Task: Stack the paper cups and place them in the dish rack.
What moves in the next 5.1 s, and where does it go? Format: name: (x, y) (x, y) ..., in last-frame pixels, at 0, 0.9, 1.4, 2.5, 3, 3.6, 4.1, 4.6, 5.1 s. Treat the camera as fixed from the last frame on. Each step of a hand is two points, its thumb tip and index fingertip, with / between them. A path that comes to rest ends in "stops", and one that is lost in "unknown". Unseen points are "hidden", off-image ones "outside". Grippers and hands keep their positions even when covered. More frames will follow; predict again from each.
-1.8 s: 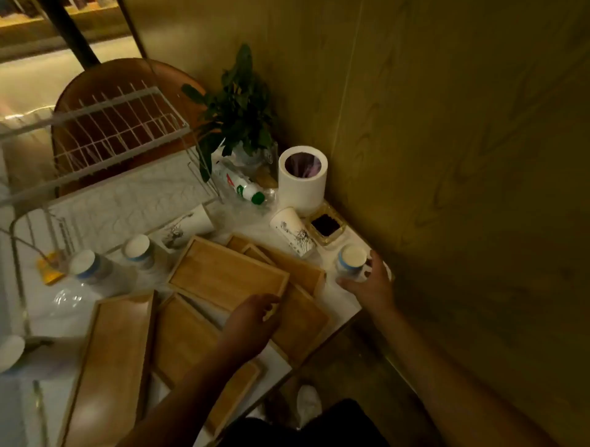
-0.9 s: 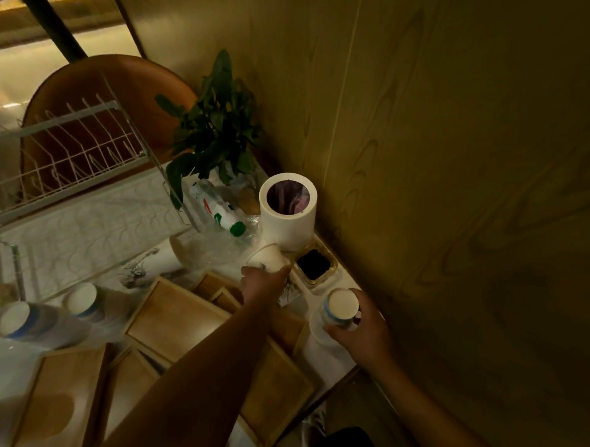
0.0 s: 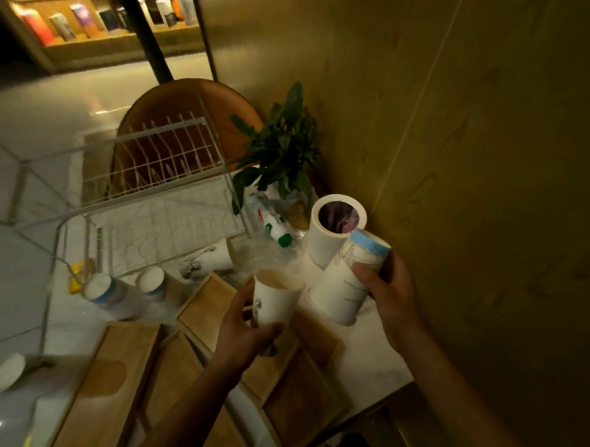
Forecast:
white paper cup with ink print: (274, 304) (227, 328) (210, 335) (119, 337) (118, 354) (57, 387) (21, 414) outside outside
paper cup with blue band: (350, 277) (253, 297) hidden hidden hidden hidden hidden hidden hidden
white paper cup with ink print: (208, 260) (208, 260) (208, 260) (208, 243) (155, 307) hidden hidden hidden hidden
paper cup with blue band: (157, 285) (157, 285) (157, 285) (157, 285) (157, 285) (157, 286) (109, 265) (117, 289) (120, 274)
left hand: (282, 327)/(260, 281) (247, 346)/(233, 295) (242, 342)/(212, 297) (167, 347)/(134, 304) (165, 361)/(128, 308) (120, 389)/(72, 353) (88, 409)/(40, 389) (59, 435)/outside outside
right hand: (353, 267)/(364, 243) (243, 320)/(230, 266) (212, 336)/(207, 284) (234, 240)/(228, 241) (157, 305)/(152, 289) (134, 302)/(154, 250) (88, 275)/(100, 232) (101, 304)/(104, 267) (97, 290)/(110, 254)

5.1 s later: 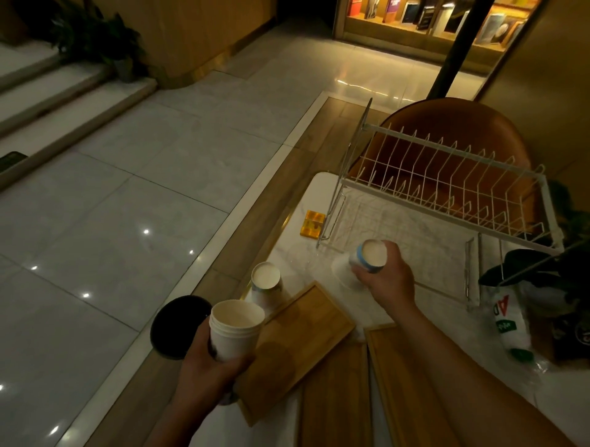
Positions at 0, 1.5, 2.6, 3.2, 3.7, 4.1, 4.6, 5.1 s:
white paper cup with ink print: (234, 338) (195, 314) (322, 341) (340, 343) (351, 336) (348, 310) (386, 217) (436, 136)
paper cup with blue band: (362, 261) (268, 277) (348, 331) hidden hidden hidden hidden hidden
white paper cup with ink print: (266, 284) (259, 296) hidden hidden hidden hidden hidden hidden
left hand: (254, 358)/(228, 314) (218, 325)/(191, 294) (336, 371)/(340, 308) (348, 373)/(351, 311) (362, 367)/(359, 303) (366, 345)/(357, 292) (286, 283)/(286, 270) (291, 283)/(288, 267)
right hand: (351, 267)/(375, 243) (257, 293)/(270, 258) (337, 361)/(351, 306) (367, 311)/(364, 277) (365, 313)/(374, 268) (334, 320)/(380, 262) (365, 249)/(389, 172) (415, 171)/(433, 92)

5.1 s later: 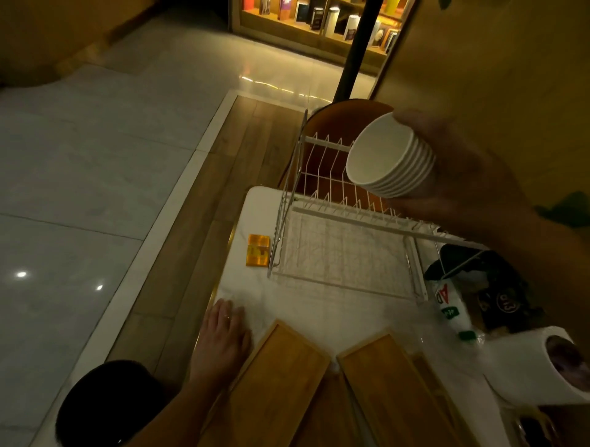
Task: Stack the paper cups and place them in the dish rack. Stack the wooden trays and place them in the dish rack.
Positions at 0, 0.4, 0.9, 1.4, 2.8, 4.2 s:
white paper cup with ink print: (404, 164) (370, 158) (325, 171) (323, 170) (348, 177) (348, 177)
rectangular wooden tray: (272, 392) (272, 392) (272, 392) (272, 392) (273, 436) outside
rectangular wooden tray: (396, 396) (396, 396) (396, 396) (396, 396) (396, 396) outside
left hand: (249, 331)/(240, 309) (251, 328)/(240, 313) (249, 328)/(238, 317) (250, 327)/(235, 320) (251, 354)/(237, 346) outside/(307, 425)
right hand: (389, 205)/(398, 117) (364, 187)/(353, 120) (327, 188)/(308, 133) (322, 187)/(322, 142) (351, 353)/(346, 335) outside

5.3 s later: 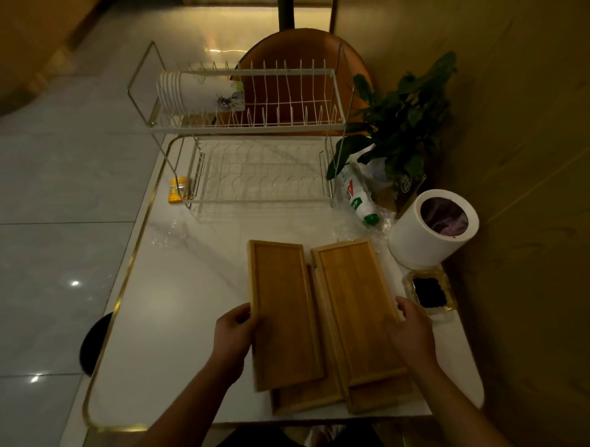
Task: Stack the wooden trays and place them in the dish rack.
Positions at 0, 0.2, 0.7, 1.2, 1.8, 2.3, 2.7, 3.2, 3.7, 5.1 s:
rectangular wooden tray: (285, 313) (258, 314) (306, 337) (295, 340) (292, 339) (291, 341) (288, 340) (239, 330) (252, 320) (242, 299)
rectangular wooden tray: (309, 394) (309, 394) (309, 394) (309, 394) (309, 394) (309, 394) (309, 394) (275, 290) hidden hidden
left hand: (262, 311)/(268, 302) (260, 309)/(256, 292) (266, 327)/(258, 311) (268, 317)/(264, 318) (268, 313)/(257, 308) (268, 335)/(273, 333) (271, 330)/(267, 324) (217, 320)/(215, 313) (221, 309)/(224, 309) (229, 293)/(223, 280)
right hand: (383, 316)/(394, 299) (346, 307)/(349, 289) (319, 304)/(325, 289) (312, 307)/(314, 292) (301, 364)/(310, 330) (301, 374)/(306, 344) (305, 376)/(298, 352) (263, 354)/(261, 327) (282, 318)/(285, 319) (301, 296)/(307, 282)

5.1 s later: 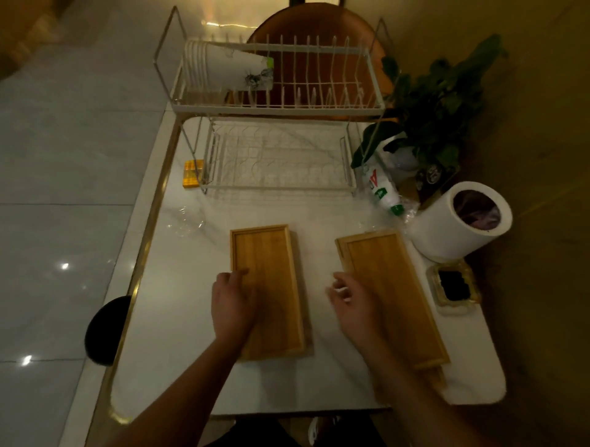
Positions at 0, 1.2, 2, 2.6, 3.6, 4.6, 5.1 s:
rectangular wooden tray: (266, 290) (244, 272) (244, 272) (244, 272) (244, 272) hidden hidden
rectangular wooden tray: (395, 300) (315, 315) (309, 319) (299, 319) (258, 378) hidden hidden
rectangular wooden tray: (426, 380) (391, 325) (385, 314) (321, 310) (289, 308) (264, 289) (264, 292)
left hand: (253, 284)/(245, 270) (289, 299)/(299, 291) (285, 298)/(291, 293) (295, 297)/(305, 299) (255, 297)/(260, 282) (234, 280)/(230, 268) (231, 285)/(216, 274)
right hand: (330, 287)/(334, 274) (417, 326)/(426, 322) (395, 318)/(398, 309) (309, 326)/(309, 316) (312, 295)/(307, 295) (289, 281)/(296, 272) (288, 284)/(294, 274)

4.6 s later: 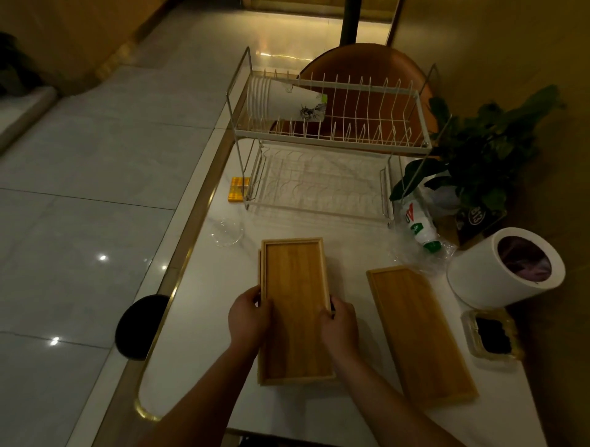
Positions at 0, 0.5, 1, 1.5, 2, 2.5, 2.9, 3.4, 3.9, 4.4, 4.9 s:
rectangular wooden tray: (420, 334) (420, 334) (420, 334) (420, 334) (420, 334) (413, 337) (413, 339) (390, 334) (324, 308) (306, 313) (297, 306)
left hand: (268, 295)/(265, 283) (265, 300)/(251, 287) (275, 298)/(270, 283) (276, 297)/(274, 283) (279, 303)/(265, 285) (316, 337)/(310, 310) (315, 333)/(310, 306) (313, 314)/(312, 294) (306, 304)/(304, 284) (272, 293)/(282, 279) (266, 293)/(270, 285)
right hand: (321, 304)/(327, 297) (319, 307)/(325, 298) (324, 308)/(329, 300) (319, 308)/(326, 299) (336, 311)/(343, 303) (463, 368)/(464, 361) (461, 371)/(457, 363) (428, 358)/(421, 345) (316, 366)/(312, 341) (335, 314)/(334, 313) (330, 313)/(332, 308)

